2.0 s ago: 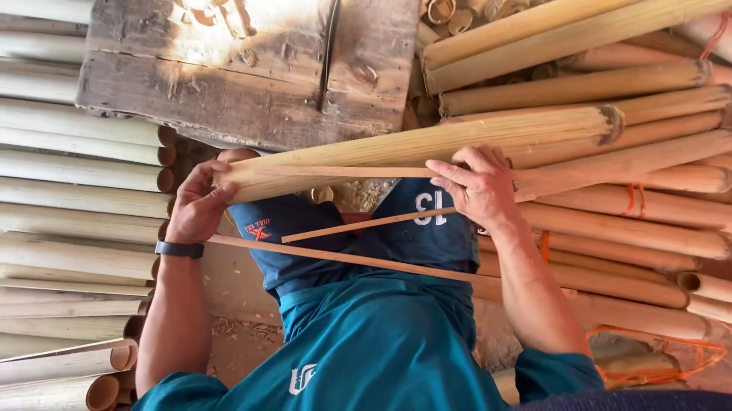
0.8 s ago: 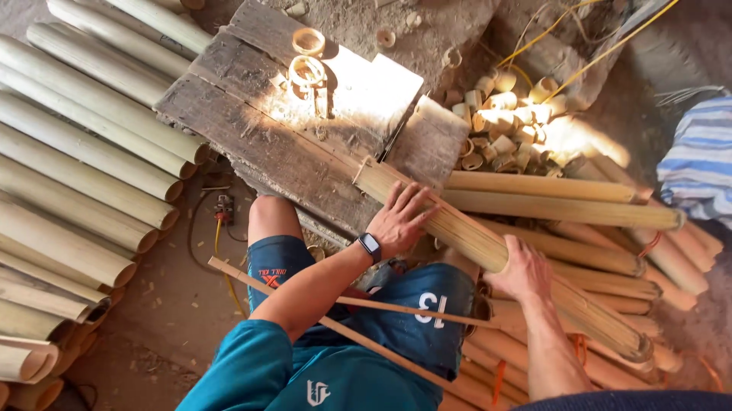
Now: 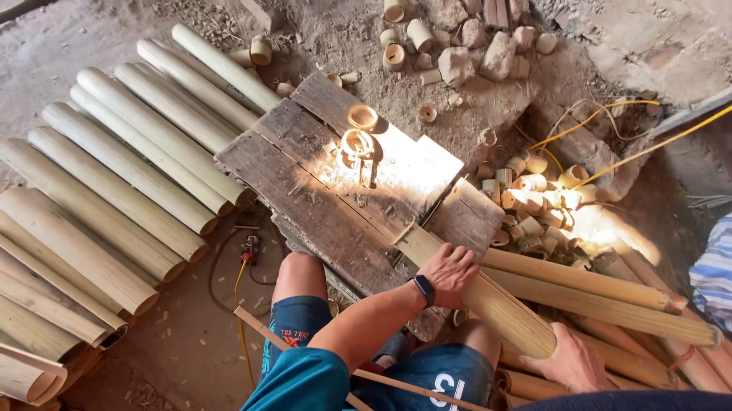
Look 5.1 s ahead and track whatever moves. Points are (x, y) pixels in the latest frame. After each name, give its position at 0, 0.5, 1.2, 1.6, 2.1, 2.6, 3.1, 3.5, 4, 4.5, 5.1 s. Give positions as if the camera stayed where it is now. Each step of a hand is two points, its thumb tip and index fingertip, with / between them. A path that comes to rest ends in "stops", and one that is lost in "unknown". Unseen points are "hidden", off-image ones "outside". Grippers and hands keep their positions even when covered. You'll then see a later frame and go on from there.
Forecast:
long pale bamboo tube: (509, 314) (520, 323) (524, 319) (528, 325) (482, 335) (462, 352) (476, 365) (487, 371) (569, 410) outside (494, 348)
thin bamboo measuring strip: hidden hidden hidden hidden hidden (484, 334) (483, 348) (492, 353) hidden hidden (499, 333)
small bamboo ring: hidden hidden hidden hidden (378, 211) (378, 211) (378, 211) (378, 211) (378, 211) (378, 211) (431, 127)
left hand: (463, 294)/(474, 263) (476, 307)/(487, 263) (456, 300)/(472, 259) (464, 294)/(481, 256) (446, 297)/(415, 251) (393, 313)/(369, 280) (400, 311)/(384, 308) (408, 314)/(395, 305) (397, 388)/(390, 334) (398, 377)/(396, 335) (418, 182)/(393, 139)
right hand: (523, 359)/(549, 329) (518, 357)/(550, 332) (515, 349)/(547, 327) (528, 339)/(549, 335) (512, 351)/(517, 349) (511, 352)/(509, 345) (521, 375)/(522, 359) (557, 397)/(547, 396) outside outside (491, 399)/(511, 338)

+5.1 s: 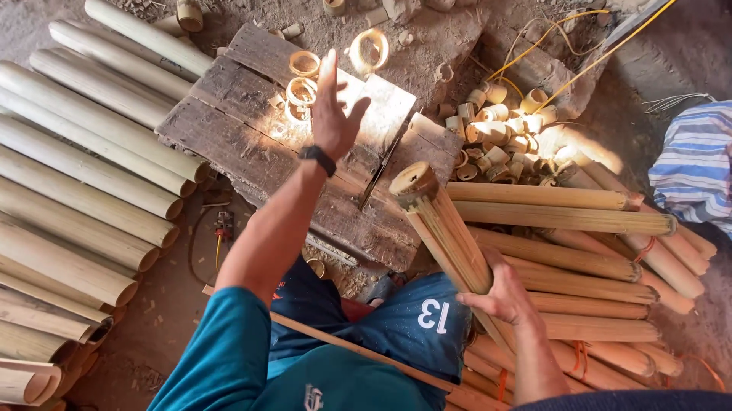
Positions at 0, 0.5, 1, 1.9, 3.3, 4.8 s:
long pale bamboo tube: (460, 260) (439, 255) (472, 253) (474, 243) (479, 237) (88, 215)
thin bamboo measuring strip: (463, 245) (448, 246) (477, 241) (492, 236) hidden hidden
short bamboo node piece: hidden hidden hidden hidden (365, 173) (198, 262)
left hand: (367, 114)/(332, 71) (426, 232)/(421, 219) (417, 236)/(415, 228) (427, 244)/(437, 200) (429, 236)/(441, 192) (148, 276)/(160, 265)
right hand: (461, 303)/(475, 249) (451, 285)/(439, 243) (468, 278)/(485, 237) (480, 276)/(492, 236) (486, 267)/(501, 241) unknown

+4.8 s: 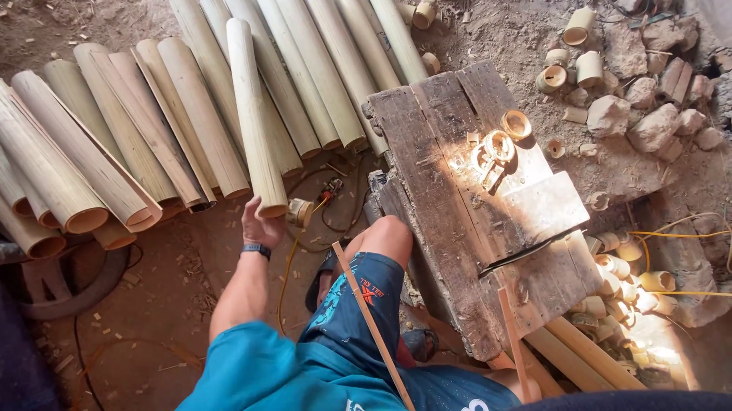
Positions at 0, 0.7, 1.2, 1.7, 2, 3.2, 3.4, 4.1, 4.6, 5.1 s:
long pale bamboo tube: (254, 120) (257, 70) (262, 74) stops
long tan bamboo tube: hidden hidden outside outside outside outside (525, 408) outside (554, 400) (557, 392)
thin bamboo measuring strip: hidden hidden outside outside outside outside outside outside (579, 403) outside
short bamboo node piece: (299, 212) (295, 190) (482, 114) hidden hidden hidden hidden hidden hidden hidden
left hand: (264, 199)/(273, 195) (275, 138)/(291, 161) (474, 90)/(482, 80) (549, 342)/(550, 332) (449, 398)/(453, 383) (419, 292)/(435, 278) (431, 290)/(440, 272) (510, 370)/(548, 354) (511, 354)/(558, 333) (517, 358)/(559, 335)

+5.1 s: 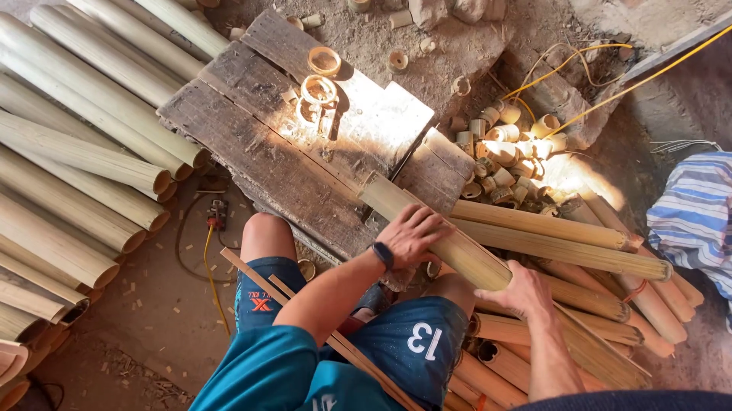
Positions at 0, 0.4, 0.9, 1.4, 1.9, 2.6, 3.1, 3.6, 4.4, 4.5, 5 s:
long tan bamboo tube: (494, 274) (493, 273) (495, 270) (464, 297) (452, 319) (455, 319) (476, 343) (471, 339) (449, 254) (442, 270) (470, 287)
thin bamboo measuring strip: (520, 274) (524, 274) (500, 283) (475, 293) (466, 311) (465, 305) (471, 333) (456, 325) (458, 248) (447, 259) (490, 285)
small bamboo ring: hidden hidden hidden (354, 196) (374, 174) hidden hidden hidden hidden hidden hidden
left hand: (439, 271)/(455, 231) (431, 267)/(447, 225) (434, 263)/(440, 220) (347, 206)/(315, 184) (365, 172)/(353, 157) (350, 272)/(339, 232) (352, 272)/(346, 260) (357, 283)/(345, 286) (462, 258)/(465, 233) (444, 251)/(440, 237) (449, 286)/(440, 289)
right hand: (478, 297)/(506, 271) (482, 294)/(504, 269) (477, 292)/(501, 275) (452, 320)/(475, 293) (433, 344)/(459, 306) (446, 329)/(468, 302) (460, 338)/(472, 315) (485, 339)/(461, 315) (499, 346)/(487, 295) (484, 343)/(483, 298) (464, 311)/(488, 280)

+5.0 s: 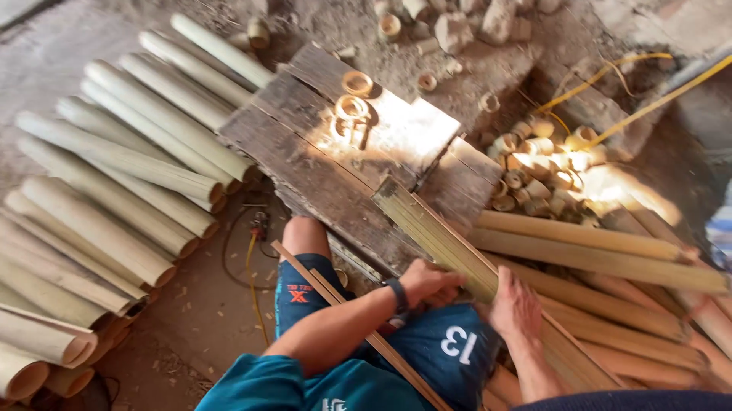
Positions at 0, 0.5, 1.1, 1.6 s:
long tan bamboo tube: (486, 283) (506, 280) (498, 268) (507, 273)
thin bamboo measuring strip: (503, 277) (526, 278) (535, 277) hidden
left hand: (461, 273)/(453, 278) (447, 264)/(461, 227) (449, 264)/(460, 217) (458, 262)/(468, 220)
right hand: (478, 302)/(501, 272) (483, 291)/(498, 254) (488, 291)/(504, 253) (505, 301)/(529, 270)

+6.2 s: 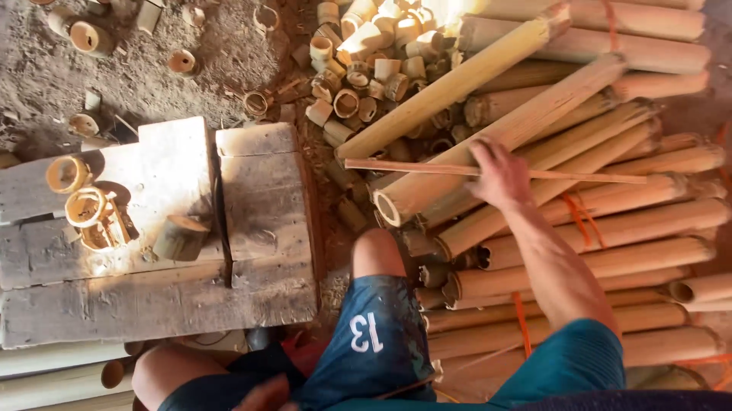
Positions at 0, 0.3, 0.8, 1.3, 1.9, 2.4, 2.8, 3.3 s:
long greenish-tan bamboo tube: (501, 139) (405, 251) (301, 350) (305, 332) (367, 277) (365, 269) (344, 261) (340, 256)
thin bamboo measuring strip: (494, 172) (405, 262) (328, 341) (331, 322) (381, 271) (377, 258) (365, 234) (374, 224)
short dark green bamboo node piece: (181, 237) (181, 237) (181, 237) (181, 237) (162, 246) (186, 99) hidden hidden
right hand: (472, 177)/(471, 142) (417, 265)/(420, 231) (333, 351)/(322, 307) (297, 360)/(295, 314) (363, 302)/(355, 256) (343, 290)/(345, 248) (354, 282)/(351, 235) (355, 280)/(365, 225)

